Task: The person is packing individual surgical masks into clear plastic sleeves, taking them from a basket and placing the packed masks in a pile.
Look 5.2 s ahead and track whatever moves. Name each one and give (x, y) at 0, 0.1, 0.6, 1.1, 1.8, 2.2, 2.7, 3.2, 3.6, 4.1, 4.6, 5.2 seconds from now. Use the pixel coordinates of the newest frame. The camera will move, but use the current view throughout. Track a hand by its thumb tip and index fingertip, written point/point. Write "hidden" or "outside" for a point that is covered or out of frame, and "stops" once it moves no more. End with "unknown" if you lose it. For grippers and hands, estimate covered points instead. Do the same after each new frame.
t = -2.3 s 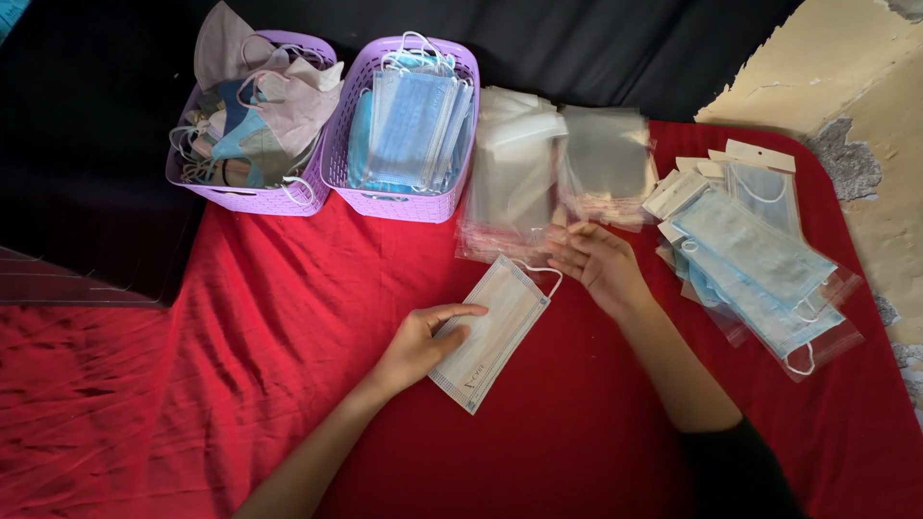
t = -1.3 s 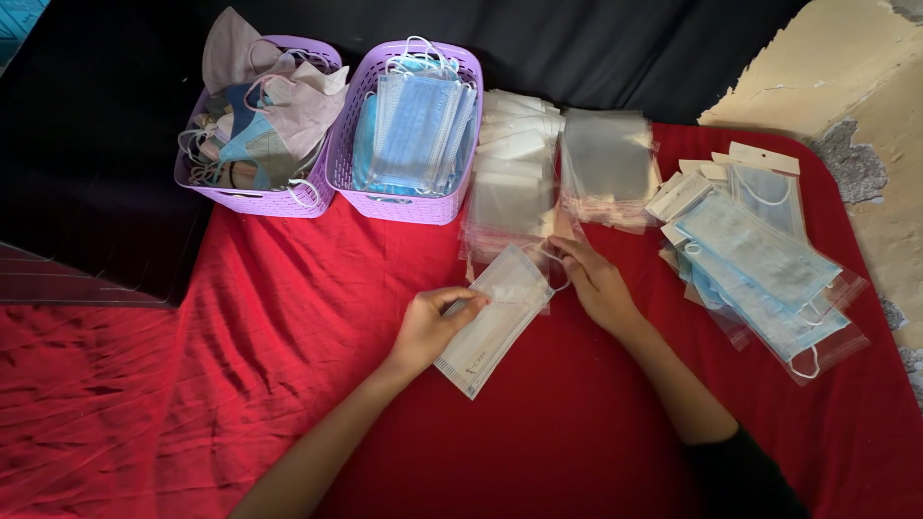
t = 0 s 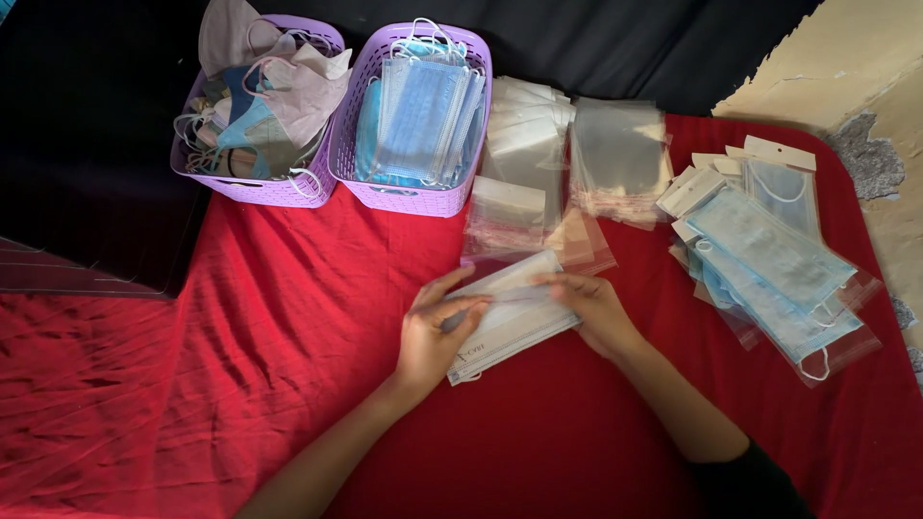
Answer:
pale surgical mask with printed logo: (511, 317) (512, 321) (509, 330) (507, 333) (512, 286) (516, 288) (518, 289) (577, 247) (572, 259) (596, 253) (572, 261) (554, 263)
clear plastic sleeve with white header: (508, 251) (508, 251) (507, 256) (508, 258) (425, 292) (464, 332) (413, 370) (414, 321) (417, 322) (432, 316) (429, 319) (421, 321)
left hand: (483, 307)/(489, 298) (489, 312)/(491, 295) (484, 302)/(480, 298) (464, 293)/(465, 257) (413, 250)/(407, 244) (458, 304)/(463, 281) (440, 331)/(440, 311) (444, 292)/(445, 273) (448, 283)/(450, 262) (447, 278)/(450, 257) (443, 271)/(449, 250) (448, 272)/(457, 253)
right hand: (552, 287)/(536, 285) (542, 296)/(538, 290) (540, 299)/(536, 294) (543, 300)/(539, 295) (553, 283)/(545, 257) (553, 285)/(552, 247) (551, 283)/(555, 256) (614, 249)/(621, 238) (620, 262)/(633, 257) (665, 265)/(674, 259) (626, 258)/(635, 254) (593, 258)/(602, 246)

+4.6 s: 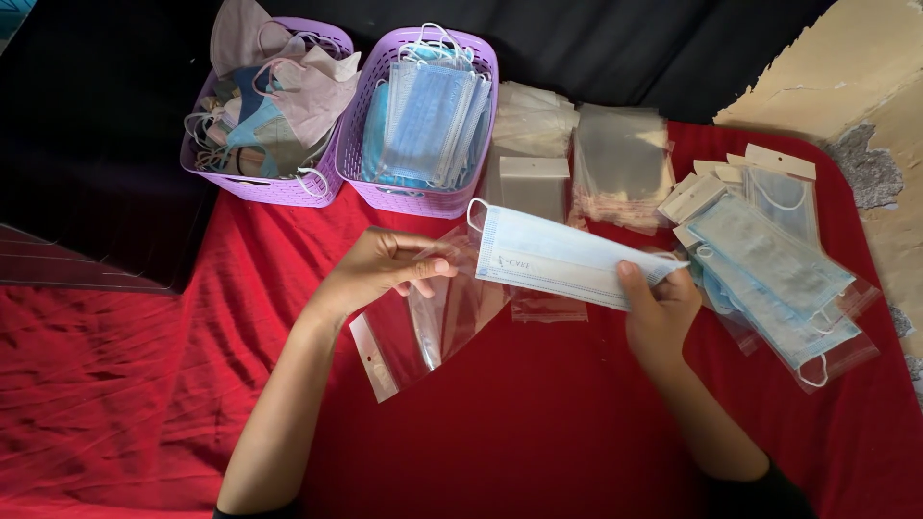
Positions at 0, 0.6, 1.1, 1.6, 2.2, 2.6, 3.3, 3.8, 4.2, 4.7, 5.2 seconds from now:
pale surgical mask with printed logo: (574, 262) (556, 265) (547, 269) (547, 273) (548, 290) (545, 290) (541, 291) (500, 319) (500, 323) (501, 317) (493, 323)
clear plastic sleeve with white header: (433, 317) (423, 318) (420, 320) (417, 321) (415, 332) (418, 327) (426, 322) (447, 328) stops
left hand: (447, 270)/(454, 249) (452, 271)/(462, 252) (460, 280)/(462, 252) (453, 284)/(460, 251) (468, 299)/(485, 268) (471, 290)/(482, 259) (474, 289)/(482, 257) (494, 307)/(508, 282) (495, 308)/(510, 286) (489, 305)/(500, 279) (502, 316)/(509, 271)
right hand: (628, 260)/(637, 257) (595, 260)/(604, 249) (587, 266)/(594, 252) (593, 276)/(599, 267) (592, 280)/(591, 267) (591, 281)/(590, 268) (587, 284)/(588, 273) (545, 310)/(545, 303) (539, 315)/(543, 296) (540, 309)/(549, 297) (529, 319)/(538, 309)

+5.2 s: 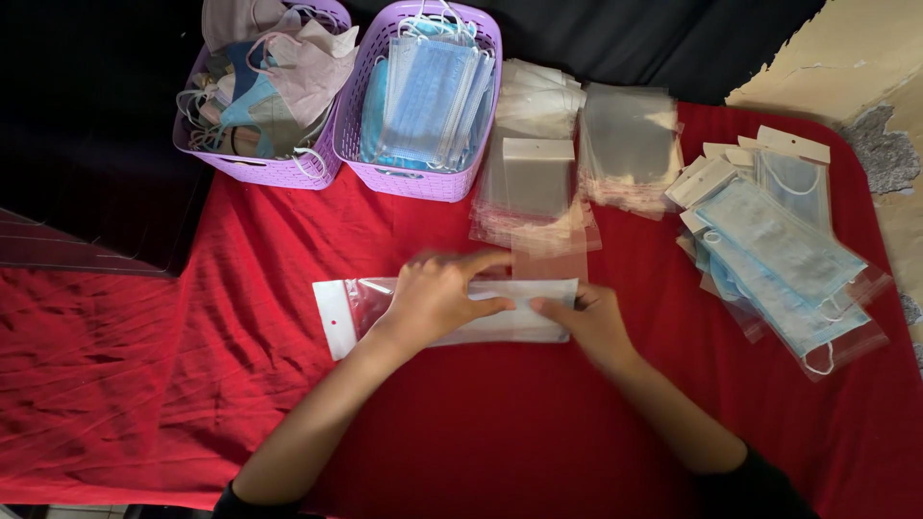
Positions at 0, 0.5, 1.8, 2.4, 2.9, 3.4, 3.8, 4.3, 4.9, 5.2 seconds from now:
pale surgical mask with printed logo: (493, 310) (574, 226) (493, 229) (701, 206) (774, 238) (781, 233) stops
clear plastic sleeve with white header: (447, 311) (531, 200) (478, 224) (694, 197) (773, 233) (780, 229) stops
light blue surgical mask: (430, 99) (430, 99) (430, 99) (430, 99) (430, 99) (430, 99) (430, 88) (435, 48) (515, 278) (543, 295)
left hand: (502, 303)/(511, 257) (483, 259)/(500, 262) (467, 234)/(468, 219) (521, 353)/(503, 283) (520, 352)/(498, 279) (460, 217)/(481, 214) (451, 131)/(408, 96) (438, 93)/(415, 91) (503, 290)/(504, 284) (513, 312)/(518, 298)
right hand: (530, 306)/(540, 296) (615, 236)/(617, 230) (622, 247)/(623, 216) (755, 218)/(756, 209) (754, 231)/(758, 218) (513, 331)/(510, 295) (513, 330)/(509, 292) (514, 330)/(510, 292) (579, 298)/(566, 278) (555, 294)/(556, 283)

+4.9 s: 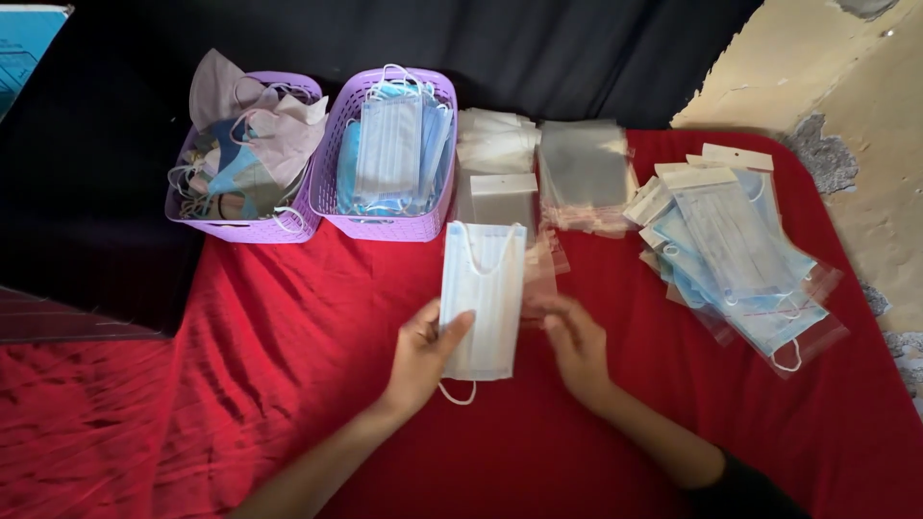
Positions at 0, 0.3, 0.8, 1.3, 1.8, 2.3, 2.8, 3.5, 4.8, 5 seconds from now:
light blue surgical mask: (482, 301) (513, 315) (558, 286) (558, 288) (552, 289) (543, 296) (541, 297) (533, 305) (538, 316) (536, 321)
clear plastic sleeve with white header: (515, 242) (515, 242) (515, 242) (509, 245) (467, 243) (415, 334) (407, 338) (401, 297) (421, 346) (425, 350)
left hand: (473, 313)/(474, 308) (487, 334)/(491, 320) (491, 300)/(478, 286) (485, 281)/(488, 280) (432, 253)/(436, 238) (413, 294)/(427, 289) (445, 295)/(442, 281) (423, 257)/(430, 238) (457, 306)/(462, 291) (465, 314)/(467, 297)
right hand: (548, 315)/(535, 298) (528, 313)/(529, 303) (569, 273)/(570, 270) (571, 277)/(572, 272) (564, 277)/(564, 276) (556, 284)/(555, 284) (556, 283)/(553, 281) (549, 288)/(541, 284) (560, 298)/(550, 287) (560, 306)/(549, 294)

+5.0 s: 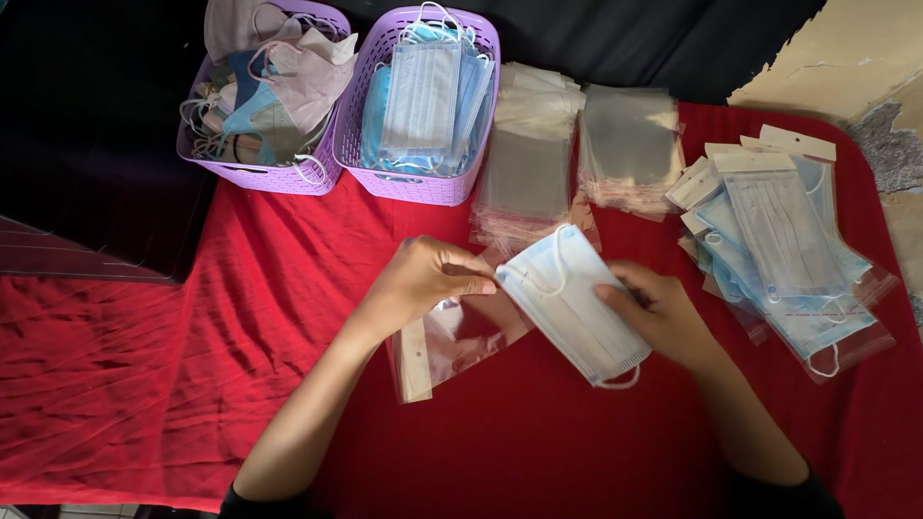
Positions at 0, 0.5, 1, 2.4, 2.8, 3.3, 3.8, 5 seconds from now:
light blue surgical mask: (574, 306) (570, 318) (547, 346) (473, 258) (490, 266) (490, 300) (484, 307) (509, 240)
clear plastic sleeve with white header: (459, 329) (458, 329) (449, 329) (412, 292) (417, 292) (452, 307) (463, 311) (495, 236)
left hand: (497, 292)/(501, 274) (497, 299)/(500, 278) (502, 314)/(504, 299) (441, 251)/(440, 243) (452, 254)/(452, 248) (494, 286)/(496, 266) (493, 292)/(505, 263) (488, 243)/(475, 222)
right hand: (597, 290)/(586, 276) (587, 299)/(575, 289) (548, 329)/(545, 340) (566, 262)/(582, 226) (554, 266)/(550, 245) (547, 281)/(544, 271) (547, 281)/(544, 272) (563, 261)/(566, 245)

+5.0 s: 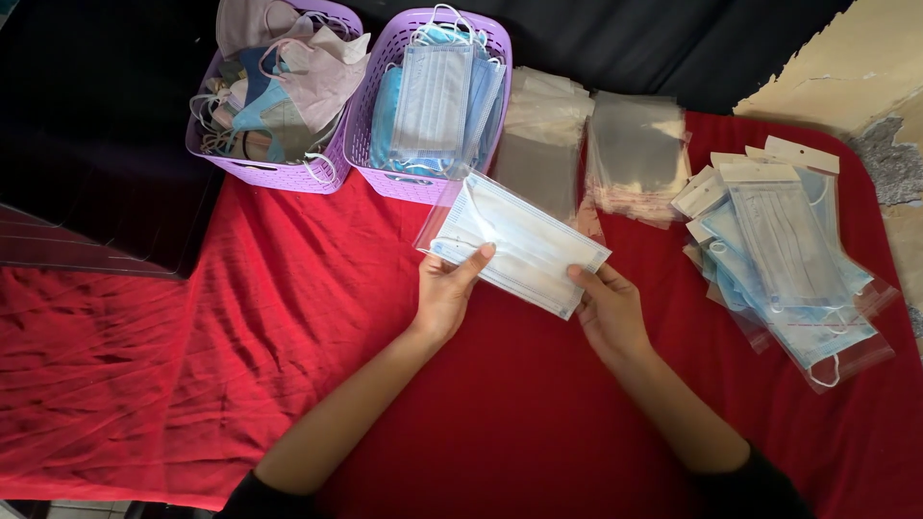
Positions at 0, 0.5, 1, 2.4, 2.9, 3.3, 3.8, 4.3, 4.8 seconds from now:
light blue surgical mask: (519, 245) (505, 261) (485, 236) (805, 270) (817, 270) stops
clear plastic sleeve with white header: (505, 241) (490, 255) (469, 228) (802, 263) (813, 263) stops
light blue surgical mask: (433, 98) (433, 98) (433, 98) (433, 98) (433, 98) (433, 98) (431, 87) (413, 68) (512, 214)
left hand: (494, 247)/(481, 226) (545, 310)/(535, 278) (504, 265)/(498, 246) (538, 352)/(533, 289) (495, 283)/(494, 254) (449, 165)/(476, 176) (469, 126)/(428, 112) (407, 99)/(402, 82) (462, 255)/(462, 222)
right hand: (568, 267)/(571, 250) (558, 285)/(561, 267) (567, 275)/(557, 259) (851, 271)/(859, 273) (531, 321)/(535, 269) (498, 370)/(485, 318) (501, 367)/(483, 316) (500, 365)/(484, 315) (553, 312)/(531, 274)

